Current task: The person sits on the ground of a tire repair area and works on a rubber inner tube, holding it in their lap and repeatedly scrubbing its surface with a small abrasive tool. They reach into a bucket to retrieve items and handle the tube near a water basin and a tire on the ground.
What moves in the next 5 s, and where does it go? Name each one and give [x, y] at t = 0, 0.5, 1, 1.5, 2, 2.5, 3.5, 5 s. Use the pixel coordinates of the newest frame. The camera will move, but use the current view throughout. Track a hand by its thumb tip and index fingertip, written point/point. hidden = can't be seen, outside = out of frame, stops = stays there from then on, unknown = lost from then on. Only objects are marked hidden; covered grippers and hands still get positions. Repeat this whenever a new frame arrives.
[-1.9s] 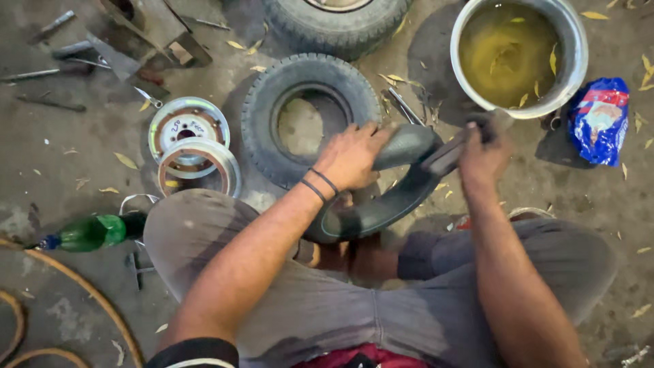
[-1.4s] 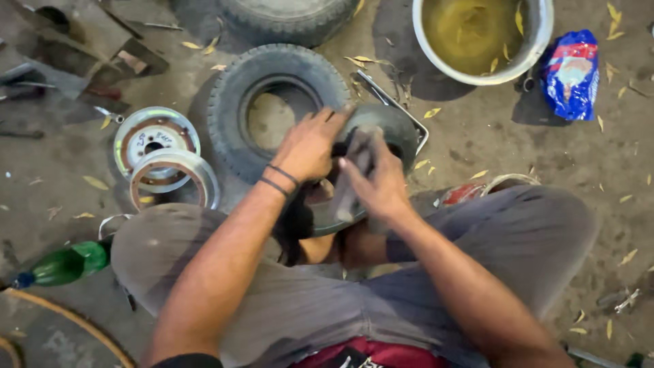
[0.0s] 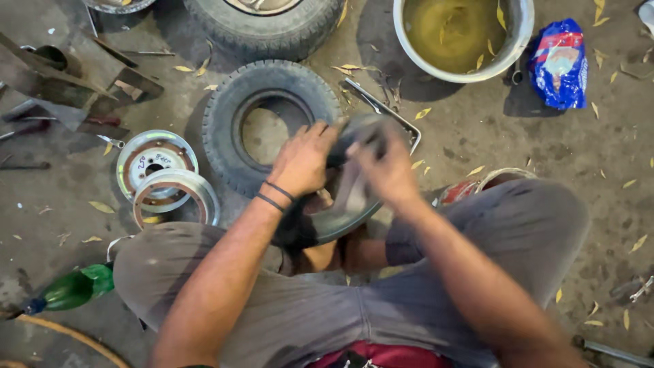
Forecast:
black rubber inner tube: [339, 210] [356, 203] [354, 208] [341, 211] [356, 195] [340, 204] [354, 199] [341, 208]
brown abrasive sanding tool: [358, 174] [397, 122] [399, 133] [356, 166] [422, 117] [371, 159] [401, 127] [354, 171]
left hand: [329, 173]/[345, 120] [333, 173]/[345, 121] [332, 173]/[344, 119] [333, 166]/[346, 116] [337, 165]/[343, 123] [340, 160]/[348, 116] [333, 166]/[340, 115] [327, 165]/[345, 118]
right hand: [379, 128]/[389, 114] [390, 115]/[404, 103] [390, 118]/[403, 108] [378, 126]/[391, 107] [401, 101]/[407, 101] [380, 122]/[390, 107] [391, 117]/[406, 101] [377, 121]/[392, 106]

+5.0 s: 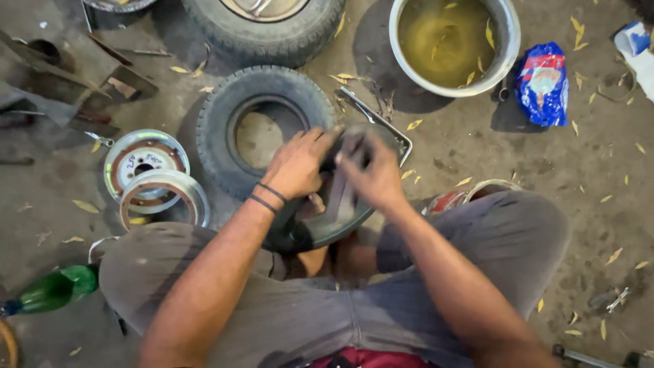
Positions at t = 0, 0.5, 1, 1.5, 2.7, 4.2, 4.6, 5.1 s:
black rubber inner tube: [332, 215] [346, 208] [330, 216] [348, 208] [338, 213] [334, 216] [340, 215] [342, 212]
brown abrasive sanding tool: [346, 179] [407, 126] [348, 178] [400, 129] [371, 155] [351, 171] [375, 141] [391, 140]
left hand: [320, 172]/[339, 127] [333, 181]/[343, 129] [328, 175]/[340, 129] [331, 179]/[337, 130] [324, 177]/[337, 130] stops
right hand: [370, 130]/[385, 117] [399, 117]/[409, 111] [383, 131]/[385, 120] [396, 124]/[403, 117] [379, 126]/[392, 114] [379, 132]/[385, 125] [386, 127]/[398, 117] [399, 120]/[407, 117]

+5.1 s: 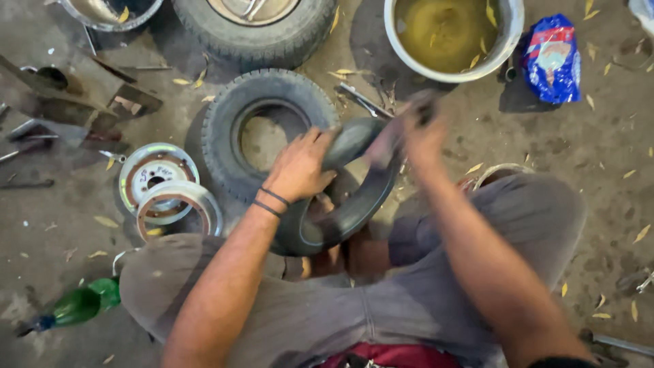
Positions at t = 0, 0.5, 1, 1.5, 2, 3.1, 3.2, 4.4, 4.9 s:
black rubber inner tube: [349, 210] [347, 211] [349, 209] [341, 217] [356, 204] [352, 208] [344, 214] [355, 204] [341, 220]
brown abrasive sanding tool: [394, 133] [359, 161] [399, 131] [347, 181] [402, 120] [392, 138] [356, 169] [398, 127] [349, 180]
right hand: [400, 112]/[409, 107] [374, 129]/[383, 115] [389, 118]/[401, 106] [364, 137]/[374, 120] [393, 110]/[400, 105] [392, 117]/[396, 110] [376, 123]/[377, 116] [387, 117]/[392, 110] [372, 128]/[376, 121]

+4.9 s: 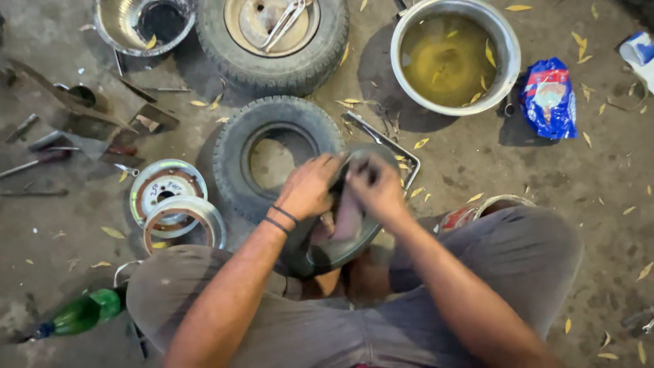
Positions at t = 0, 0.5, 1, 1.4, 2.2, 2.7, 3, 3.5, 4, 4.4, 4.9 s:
black rubber inner tube: [342, 243] [356, 230] [339, 246] [350, 235] [355, 233] [344, 242] [346, 239] [355, 232] [350, 234] [343, 245] [351, 234]
brown abrasive sanding tool: [352, 204] [401, 155] [347, 206] [359, 187] [403, 156] [351, 205] [361, 196] [390, 157] [377, 183] [353, 208] [372, 173]
right hand: [376, 156]/[380, 149] [393, 143]/[399, 140] [376, 155]/[379, 148] [375, 155]/[382, 149] [399, 141]/[406, 136] [376, 157]/[386, 147] [385, 150]/[390, 142] [393, 143]/[400, 141] [388, 147]/[402, 140] [372, 159]/[381, 148] [380, 149]/[388, 146]

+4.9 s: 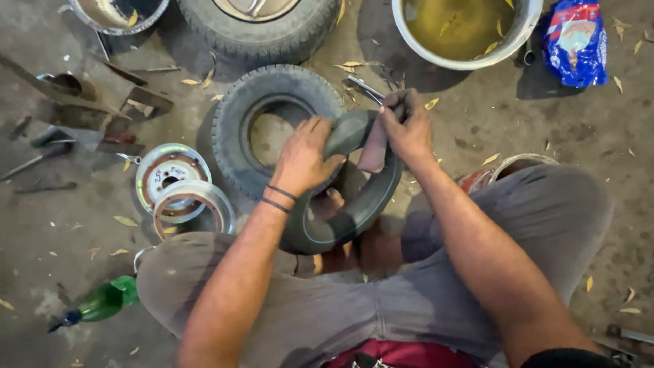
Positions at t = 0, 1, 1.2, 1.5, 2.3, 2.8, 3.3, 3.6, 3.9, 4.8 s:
black rubber inner tube: [358, 208] [356, 224] [363, 219] [366, 215] [362, 218] [368, 215] [367, 213] [364, 215] [361, 223] [362, 213]
brown abrasive sanding tool: [377, 140] [349, 181] [386, 136] [394, 126] [358, 172] [379, 132] [368, 141] [370, 145] [339, 180] [391, 126]
left hand: [339, 159]/[333, 125] [340, 156]/[345, 144] [339, 156]/[343, 139] [341, 158]/[342, 144] [337, 152]/[339, 143] [341, 156]/[345, 142] [340, 157]/[327, 134] [334, 153]/[329, 139] [332, 154]/[333, 144] [335, 152]/[340, 141]
right hand: [385, 113]/[393, 109] [375, 118]/[387, 111] [392, 108]/[403, 105] [392, 108]/[404, 104] [382, 117]/[388, 118] [389, 110]/[400, 105] [375, 118]/[381, 105] [370, 123]/[375, 110] [357, 125]/[374, 103] [394, 104]/[404, 99]

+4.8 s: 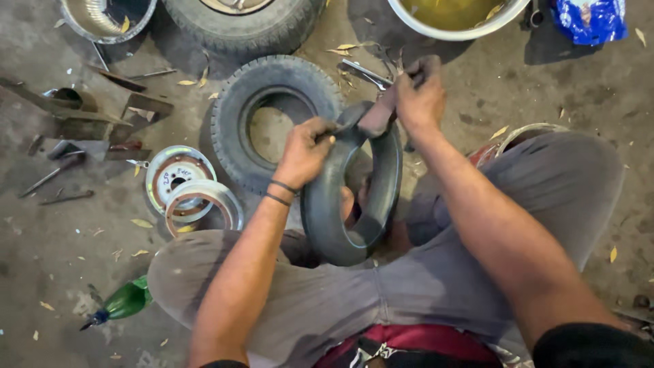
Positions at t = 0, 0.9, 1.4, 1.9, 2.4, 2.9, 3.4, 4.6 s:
black rubber inner tube: [363, 199] [362, 203] [356, 202] [356, 193] [255, 136] [242, 135] [290, 109] [316, 142]
brown abrasive sanding tool: [384, 108] [363, 139] [365, 141] [387, 109] [398, 144] [389, 152] [398, 162] hidden
left hand: [330, 140]/[334, 128] [333, 147]/[310, 132] [331, 142]/[303, 133] [322, 135]/[297, 121] [247, 112]/[204, 92] [203, 104]/[163, 90] [301, 133]/[281, 103] [376, 201]/[383, 184]
right hand: [387, 84]/[397, 77] [363, 111]/[370, 107] [362, 110]/[373, 102] [393, 72]/[401, 68] [396, 129]/[396, 120] [365, 176]/[371, 164] [385, 126]/[392, 118] [319, 145]/[322, 143]

